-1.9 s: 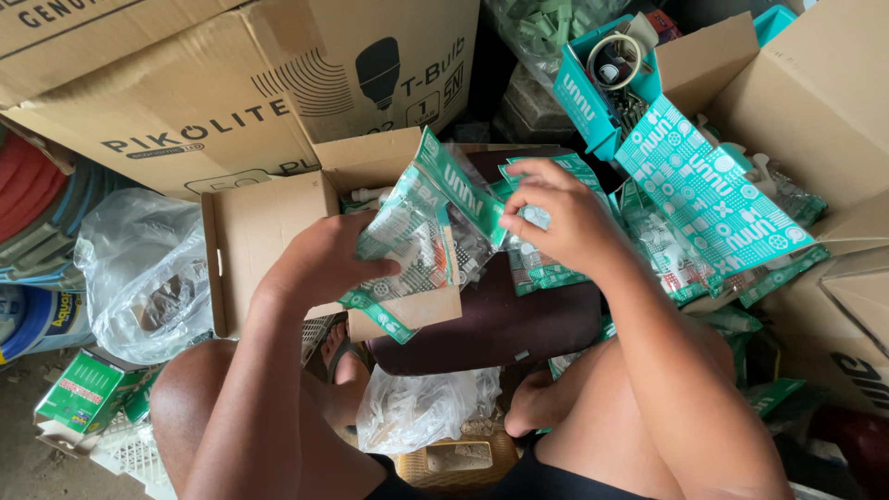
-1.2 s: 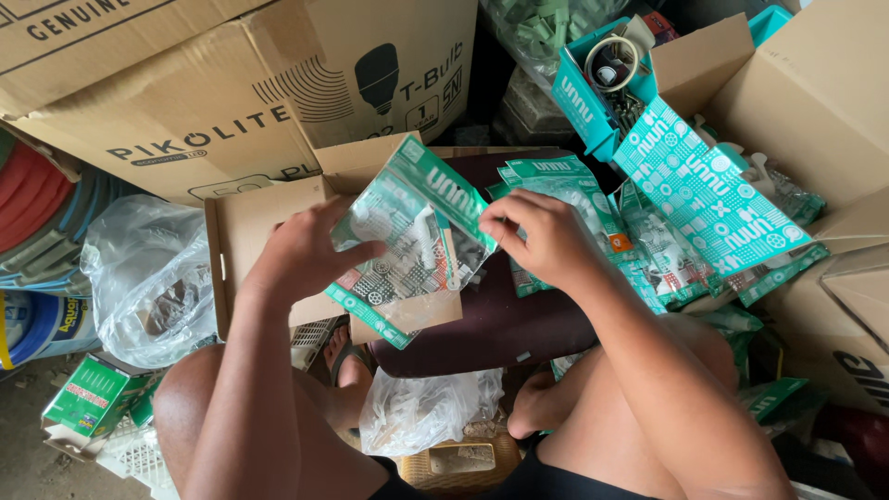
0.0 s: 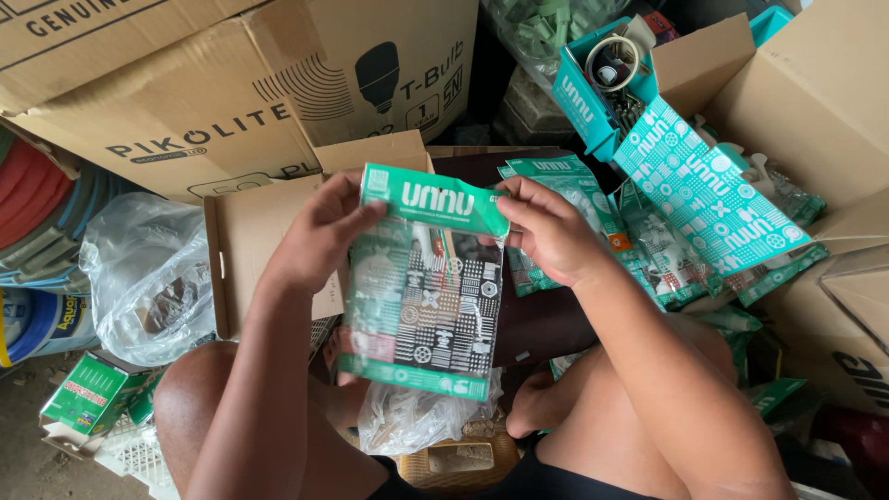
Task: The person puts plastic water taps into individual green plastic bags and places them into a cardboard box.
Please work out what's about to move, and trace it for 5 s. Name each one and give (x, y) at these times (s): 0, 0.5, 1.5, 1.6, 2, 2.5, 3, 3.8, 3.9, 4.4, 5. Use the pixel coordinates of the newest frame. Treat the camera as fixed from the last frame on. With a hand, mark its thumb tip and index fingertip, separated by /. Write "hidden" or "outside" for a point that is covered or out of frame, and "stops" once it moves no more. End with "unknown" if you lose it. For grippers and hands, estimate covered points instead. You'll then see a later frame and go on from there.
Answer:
green and clear UNNU plastic bag: (426, 281) (438, 309) (254, 189) (258, 192) (285, 180) (378, 227) (421, 238) (367, 212) (367, 211) (371, 220) (407, 231)
white plastic water tap: hidden hidden (395, 208) (396, 209) (396, 225) (420, 242) (438, 228) (384, 217) (384, 215) (385, 226) (414, 241)
left hand: (389, 202)/(390, 186) (423, 263)/(405, 257) (215, 182)/(221, 203) (213, 179)/(218, 196) (224, 171)/(234, 193) (357, 206)/(355, 219) (415, 209)/(409, 225) (359, 176)/(363, 190) (360, 177)/(365, 191) (369, 184)/(371, 198) (407, 203)/(404, 221)
right hand: (499, 204)/(493, 201) (466, 223)/(454, 214) (396, 234)/(399, 229) (397, 228)/(406, 223) (398, 198)/(394, 195) (461, 203)/(449, 200) (471, 196)/(469, 194) (472, 204)/(470, 205) (477, 239)/(479, 245) (477, 274)/(481, 287) (445, 273)/(444, 249)

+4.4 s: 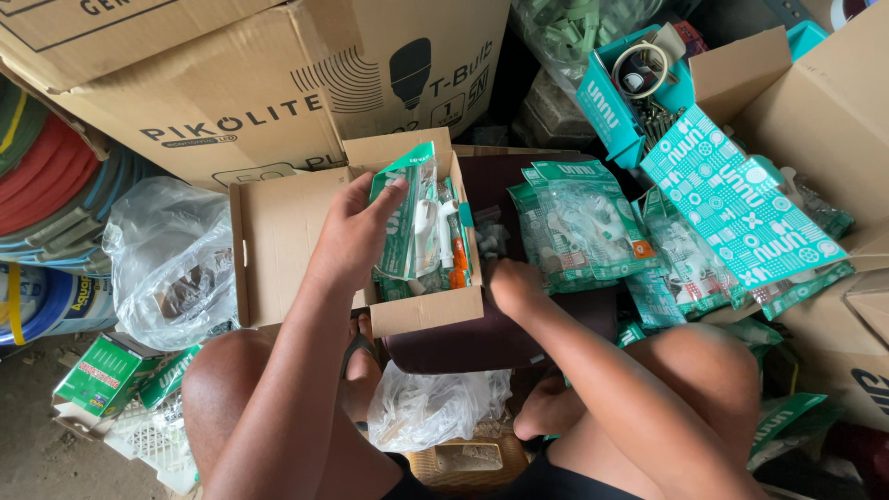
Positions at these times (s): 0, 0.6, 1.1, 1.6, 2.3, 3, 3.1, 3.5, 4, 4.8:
green and clear UNNU plastic bag: (408, 215) (441, 228) (435, 245) (452, 249) (466, 202) (470, 216) (471, 216) (481, 219) (519, 191) (602, 212)
white plastic water tap: (422, 222) (447, 238) (449, 260) (466, 275) (465, 237) (465, 251) (466, 251) (483, 255) (523, 207) (585, 220)
left hand: (409, 179)/(410, 193) (443, 200)/(439, 218) (442, 217)/(434, 234) (295, 174)/(431, 168) (425, 178)/(449, 189) (433, 191)/(453, 205) (407, 189)/(447, 195) (424, 191)/(452, 202) (423, 172)/(442, 163) (424, 179)/(444, 175)
right hand: (497, 275)/(499, 288) (476, 272)/(476, 248) (494, 254)/(506, 171) (516, 208)/(505, 216) (555, 187)/(545, 192) (534, 200)/(526, 198) (533, 201)/(525, 198) (550, 191)/(538, 190) (573, 212)/(560, 197) (571, 255)/(615, 203)

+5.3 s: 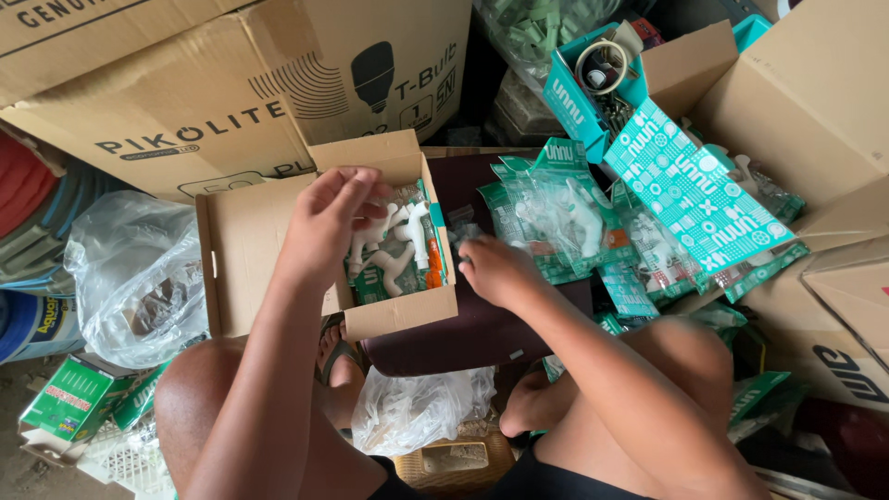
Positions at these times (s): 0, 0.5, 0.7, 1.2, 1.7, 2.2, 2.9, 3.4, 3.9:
green and clear UNNU plastic bag: (413, 254) (412, 254) (416, 246) (410, 240) (382, 184) (427, 223) (451, 247) (464, 252) (461, 252)
left hand: (368, 175)/(381, 176) (425, 259)/(414, 258) (441, 253)/(431, 265) (430, 219)/(427, 232) (317, 180)/(348, 180) (321, 148)/(311, 146) (416, 239)/(421, 246) (445, 256)/(458, 240) (417, 245)/(417, 243)
right hand: (465, 264)/(465, 261) (468, 268)/(470, 266) (464, 277)/(472, 266) (454, 268)/(466, 281) (437, 258)/(458, 174) (478, 218)/(475, 236) (490, 206)/(524, 146) (470, 215)/(473, 211) (513, 190)/(512, 195)

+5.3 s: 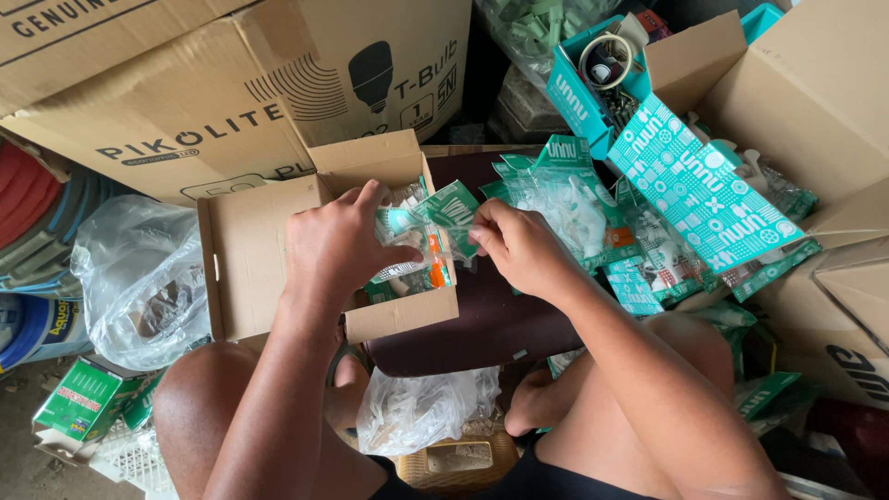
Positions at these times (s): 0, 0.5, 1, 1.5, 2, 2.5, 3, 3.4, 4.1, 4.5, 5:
green and clear UNNU plastic bag: (424, 236) (420, 226) (410, 235) (413, 245) (410, 224) (292, 194) (301, 205) (300, 187) (375, 225) (390, 222) (386, 216)
white plastic water tap: hidden hidden hidden hidden hidden (398, 241) (399, 231) (388, 244) (421, 198) (413, 224) (383, 233)
left hand: (414, 260)/(380, 202) (419, 245)/(391, 202) (410, 236)/(365, 197) (408, 241)/(411, 221) (393, 247)/(407, 224) (239, 147)/(256, 163) (248, 161)/(268, 174) (252, 170)/(273, 199) (349, 186)/(347, 229) (377, 197)/(385, 221) (369, 183)/(384, 209)
right hand: (477, 230)/(479, 234) (477, 212)/(477, 217) (475, 222)/(480, 218) (487, 198)/(486, 197) (473, 191)/(473, 184) (420, 224)/(415, 218) (407, 255)/(413, 251) (403, 246)/(403, 235) (477, 191)/(475, 177) (437, 221)/(450, 182) (427, 220)/(423, 193)

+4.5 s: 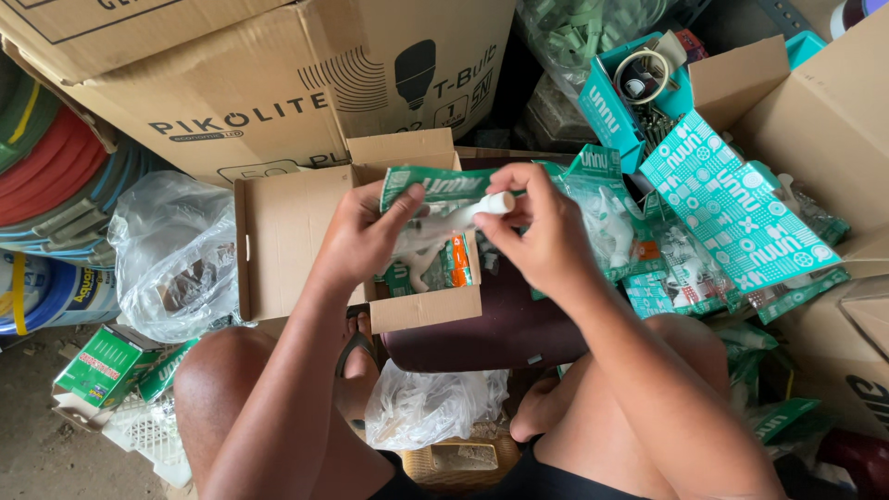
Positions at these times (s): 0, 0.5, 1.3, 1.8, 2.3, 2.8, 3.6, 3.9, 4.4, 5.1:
green and clear UNNU plastic bag: (433, 215) (434, 208) (403, 186) (424, 188) (487, 218) (448, 191) (484, 208) (477, 212) (482, 187) (487, 200)
white plastic water tap: (458, 218) (431, 225) (400, 219) (414, 222) (426, 227) (441, 232) (499, 262) (493, 252) (495, 245) (504, 237)
left hand: (424, 190)/(428, 214) (422, 175)/(432, 201) (370, 153)/(388, 183) (385, 162)/(402, 184) (462, 201)/(470, 216) (419, 155)/(444, 180) (439, 210)/(444, 199) (405, 183)/(422, 187) (417, 176)/(415, 132) (442, 202)/(405, 126)
right hand: (481, 218)/(497, 181) (473, 215)/(471, 189) (487, 274)/(493, 273) (514, 253)/(519, 252) (469, 239)/(475, 233) (551, 235)/(558, 214) (529, 207)/(522, 202) (554, 187)/(537, 181) (553, 186)/(544, 180) (549, 193)/(543, 186)

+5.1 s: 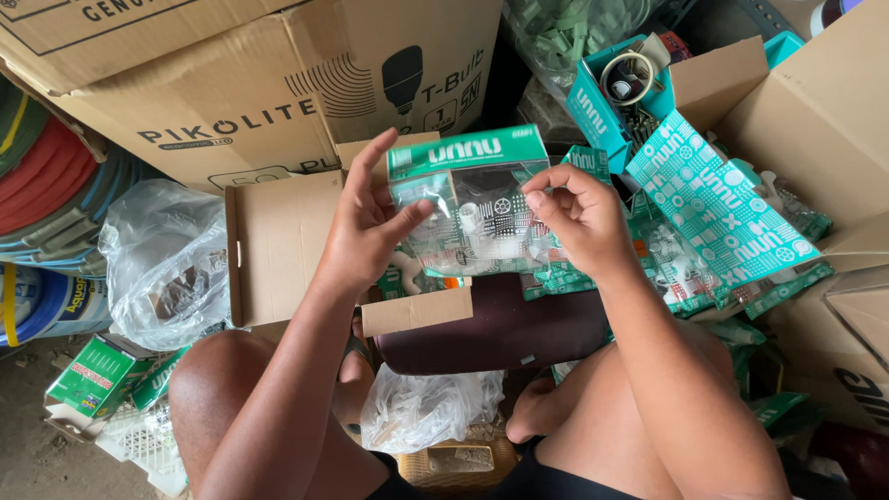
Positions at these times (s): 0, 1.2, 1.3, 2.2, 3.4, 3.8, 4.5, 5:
green and clear UNNU plastic bag: (472, 203) (635, 144) (641, 160) (612, 217) stops
white plastic water tap: (489, 239) (631, 189) (643, 195) hidden (623, 244) stops
green and clear UNNU plastic bag: hidden hidden hidden (439, 257) (426, 241) (424, 239) (421, 187) (437, 177)
left hand: (427, 205)/(389, 132) (501, 201)/(506, 188) (499, 202)/(509, 196) (425, 184)/(433, 183) (452, 260)/(436, 263) (459, 247)/(443, 263) (406, 202)/(377, 144) (387, 194)/(369, 179)
right hand: (533, 195)/(526, 188) (670, 202)/(694, 160) (671, 218)/(679, 183) (592, 231)/(604, 188) (464, 280)/(485, 288) (463, 285)/(482, 291) (461, 280)/(483, 282) (489, 199)/(493, 194)

